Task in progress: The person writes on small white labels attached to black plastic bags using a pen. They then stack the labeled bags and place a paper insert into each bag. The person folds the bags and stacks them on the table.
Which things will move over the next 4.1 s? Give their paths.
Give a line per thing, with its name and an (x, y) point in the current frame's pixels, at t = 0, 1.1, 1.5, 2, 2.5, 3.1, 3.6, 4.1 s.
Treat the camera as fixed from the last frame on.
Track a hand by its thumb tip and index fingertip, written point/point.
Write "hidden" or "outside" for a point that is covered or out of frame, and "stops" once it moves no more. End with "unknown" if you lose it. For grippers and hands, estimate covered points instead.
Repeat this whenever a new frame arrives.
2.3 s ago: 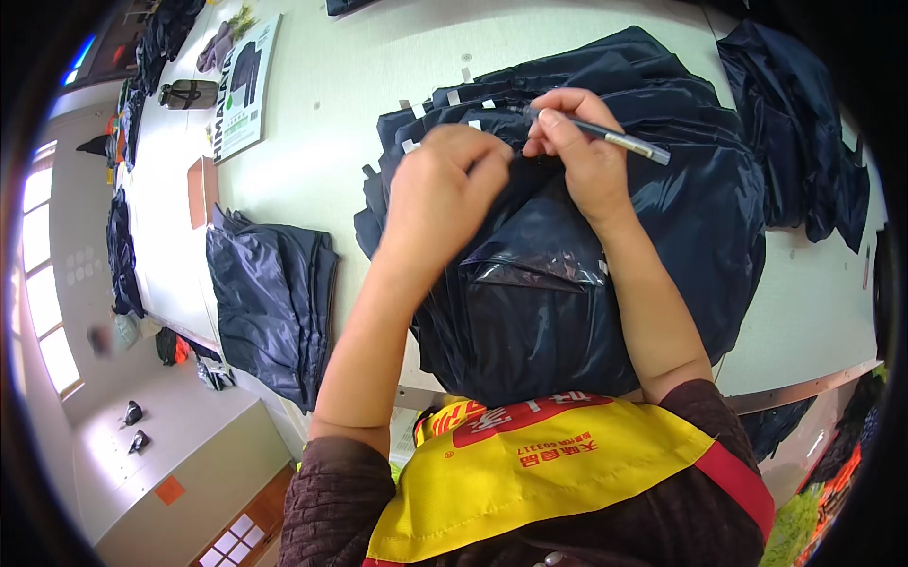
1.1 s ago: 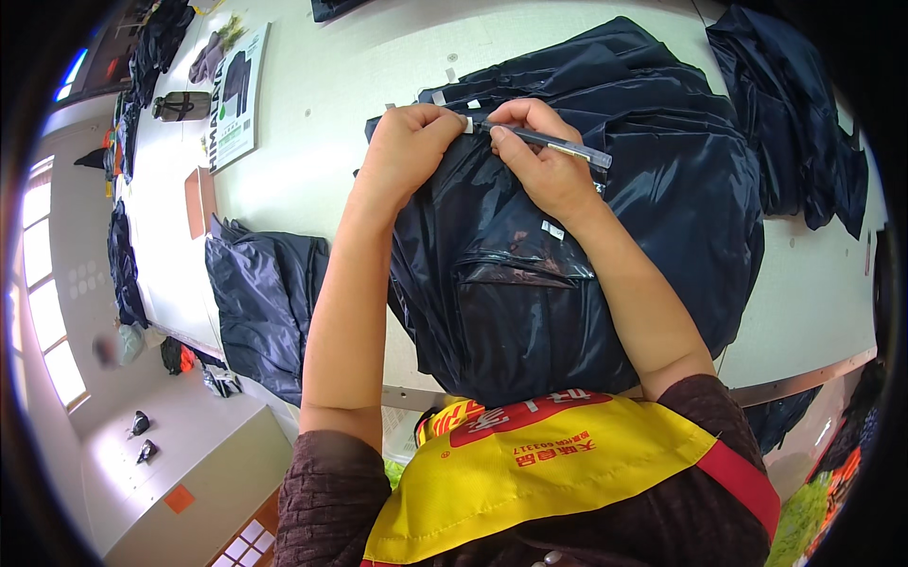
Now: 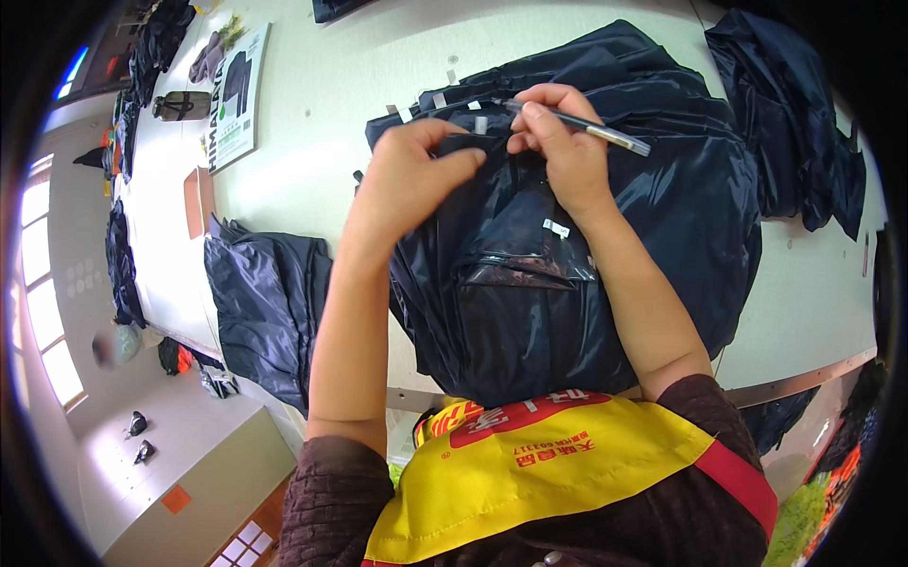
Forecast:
black and clear pen: (579, 125) (550, 144) (558, 126) (580, 171) (561, 195) (553, 200) (552, 203) (577, 172)
left hand: (476, 151)/(470, 153) (483, 201)/(465, 184) (470, 183)/(461, 176) (469, 155)/(459, 156) (459, 158)/(458, 162) (463, 163)/(472, 173) (462, 163)/(472, 171) (484, 208)/(479, 194)
right hand: (527, 108)/(519, 100) (497, 151)/(493, 139) (495, 134)/(491, 125) (522, 163)/(519, 148) (512, 183)/(511, 163) (504, 189)/(508, 172) (499, 192)/(503, 177) (519, 164)/(519, 150)

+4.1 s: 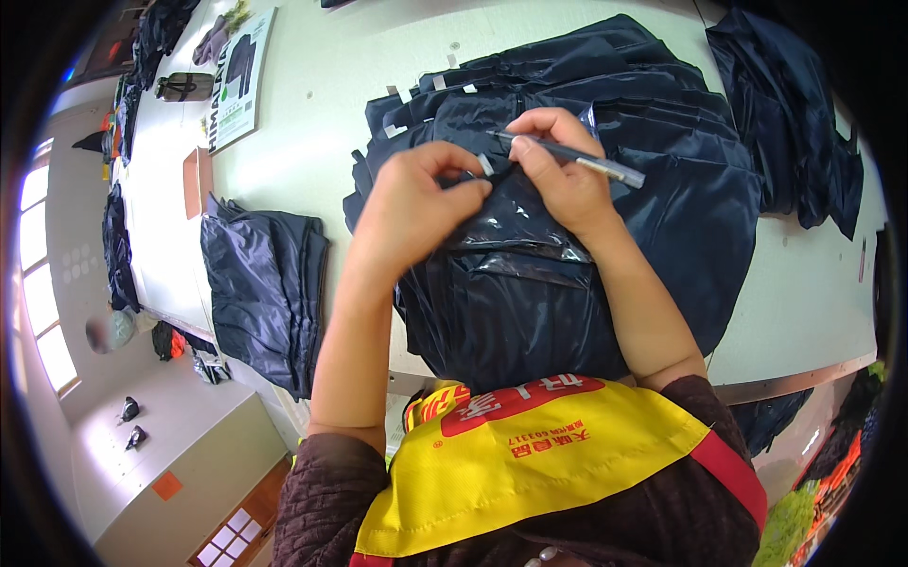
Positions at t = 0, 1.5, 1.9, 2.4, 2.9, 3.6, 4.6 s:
black and clear pen: (570, 155) (570, 111) (571, 113) (571, 107) (561, 105) (559, 107) (506, 133)
left hand: (478, 189)/(473, 175) (473, 92)/(464, 90) (471, 80)/(472, 87) (481, 63)/(478, 74) (474, 66)/(474, 78) (478, 65)/(477, 79) (400, 149)/(369, 134)
right hand: (513, 145)/(513, 132) (517, 94)/(515, 83) (518, 95)/(517, 84) (518, 88)/(518, 77) (511, 87)/(512, 79) (508, 91)/(511, 80) (454, 134)/(454, 115)

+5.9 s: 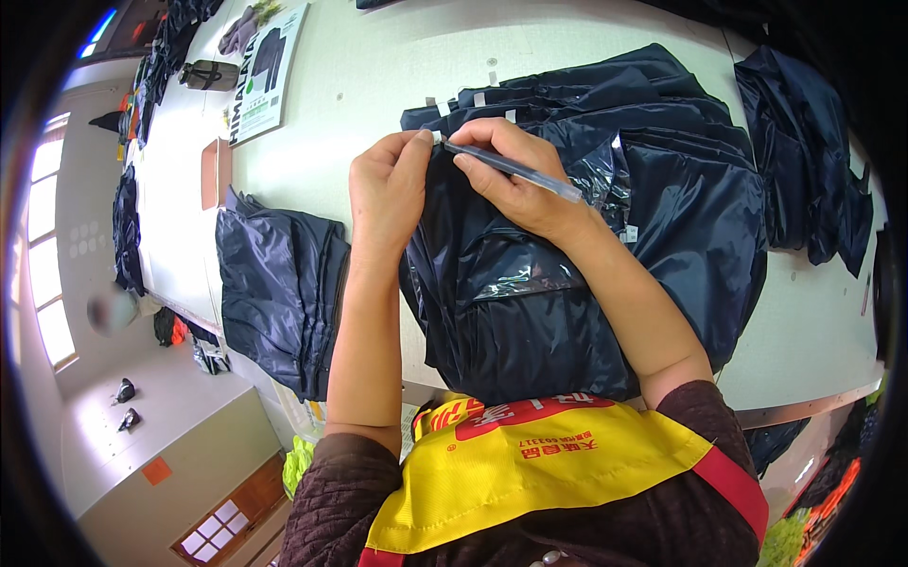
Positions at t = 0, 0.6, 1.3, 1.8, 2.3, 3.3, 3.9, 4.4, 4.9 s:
black and clear pen: (514, 167) (613, 122) (550, 168) (547, 169) (537, 176) (573, 142) (586, 151) (580, 164) (577, 166)
left hand: (424, 132)/(429, 141) (524, 247)/(531, 220) (469, 191)/(437, 167) (463, 153)/(461, 152) (457, 152)/(460, 152) (563, 277)/(562, 252) (502, 156)/(493, 160) (496, 146)/(496, 152) unknown
right hand: (460, 164)/(458, 139) (555, 101)/(545, 81) (504, 159)/(500, 138) (498, 168)/(496, 149) (488, 171)/(493, 150) (528, 135)/(523, 129) (532, 148)/(529, 142) (531, 160)/(534, 151) (525, 164)/(531, 155)

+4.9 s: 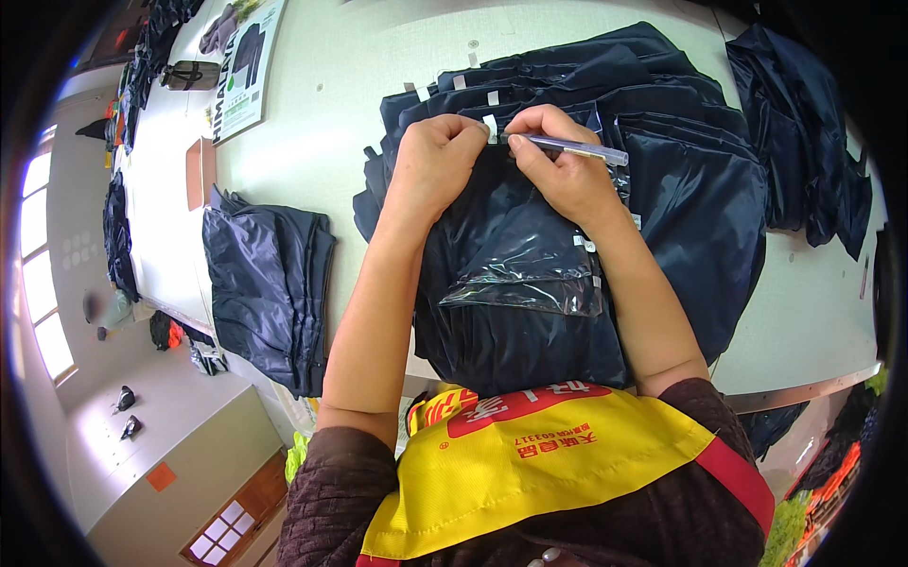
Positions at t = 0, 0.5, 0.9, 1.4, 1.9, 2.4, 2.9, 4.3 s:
black and clear pen: (565, 146) (608, 126) (575, 121) (582, 125) (578, 131) (570, 135) (603, 117) (611, 243)
right hand: (510, 145)/(516, 136) (550, 113)/(541, 103) (524, 116)/(521, 109) (533, 115)/(527, 110) (526, 122)/(527, 114) (520, 127)/(521, 119) (555, 101)/(540, 96) (586, 224)/(591, 197)

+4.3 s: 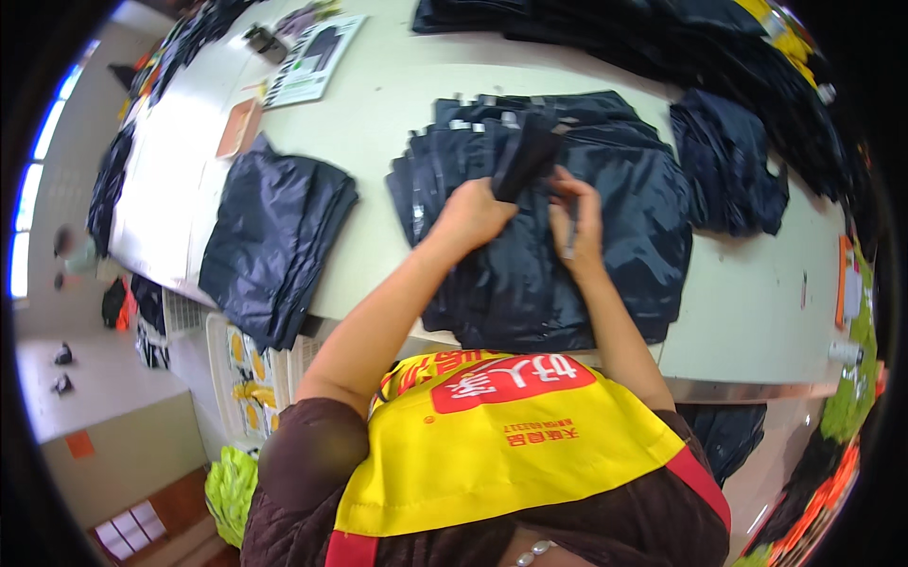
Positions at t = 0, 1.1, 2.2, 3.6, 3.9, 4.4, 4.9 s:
black and clear pen: (573, 220) (625, 221) (535, 139) (535, 141) (558, 124) (563, 131) (569, 131)
bunch of black bags with clear panels: (516, 198) (281, 245) (300, 204) stops
left hand: (513, 210)/(500, 200) (217, 289)/(207, 302) (477, 137)/(466, 138) (476, 134)/(473, 136) (511, 222)/(522, 214) (508, 156)/(490, 141) (510, 137)/(506, 129)
right hand: (556, 207)/(562, 183) (605, 195)/(605, 176) (503, 128)/(501, 120) (502, 129)/(505, 124) (516, 117)/(514, 111) (541, 119)/(535, 117) (536, 117)/(534, 115)

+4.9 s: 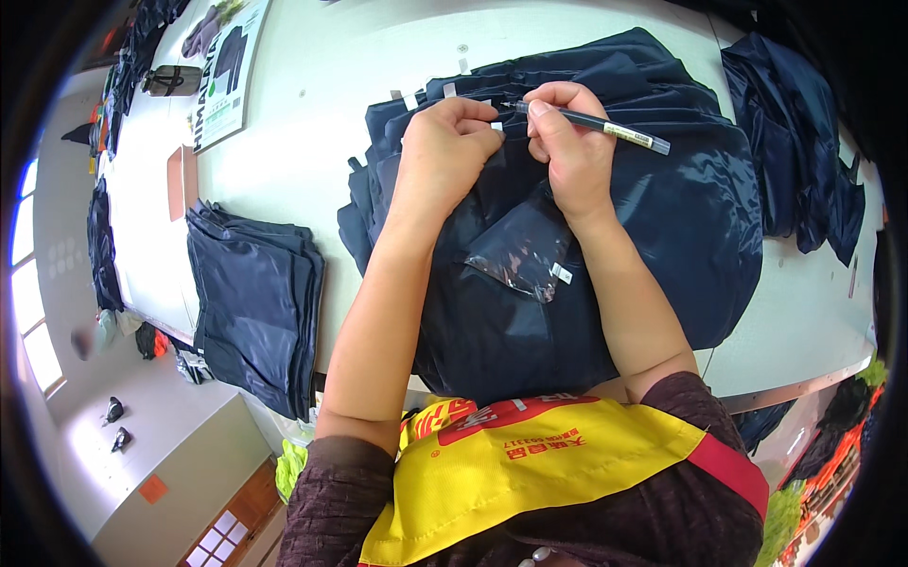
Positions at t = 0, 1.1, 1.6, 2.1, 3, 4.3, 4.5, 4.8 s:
black and clear pen: (593, 123) (576, 147) (605, 111) (520, 132) (490, 160) (524, 149) (519, 169) (519, 169)
left hand: (497, 134)/(489, 117) (489, 126)/(485, 110) (521, 196)/(517, 171) (412, 185)/(378, 167) (398, 133)/(407, 137) (459, 220)/(424, 194) (426, 206)/(394, 186) (426, 210)/(395, 199)
right hand: (533, 106)/(529, 101) (516, 134)/(521, 129) (542, 94)/(539, 89) (459, 140)/(461, 128) (431, 156)/(435, 139) (458, 160)/(457, 147) (457, 178)/(457, 163) (456, 177)/(457, 163)

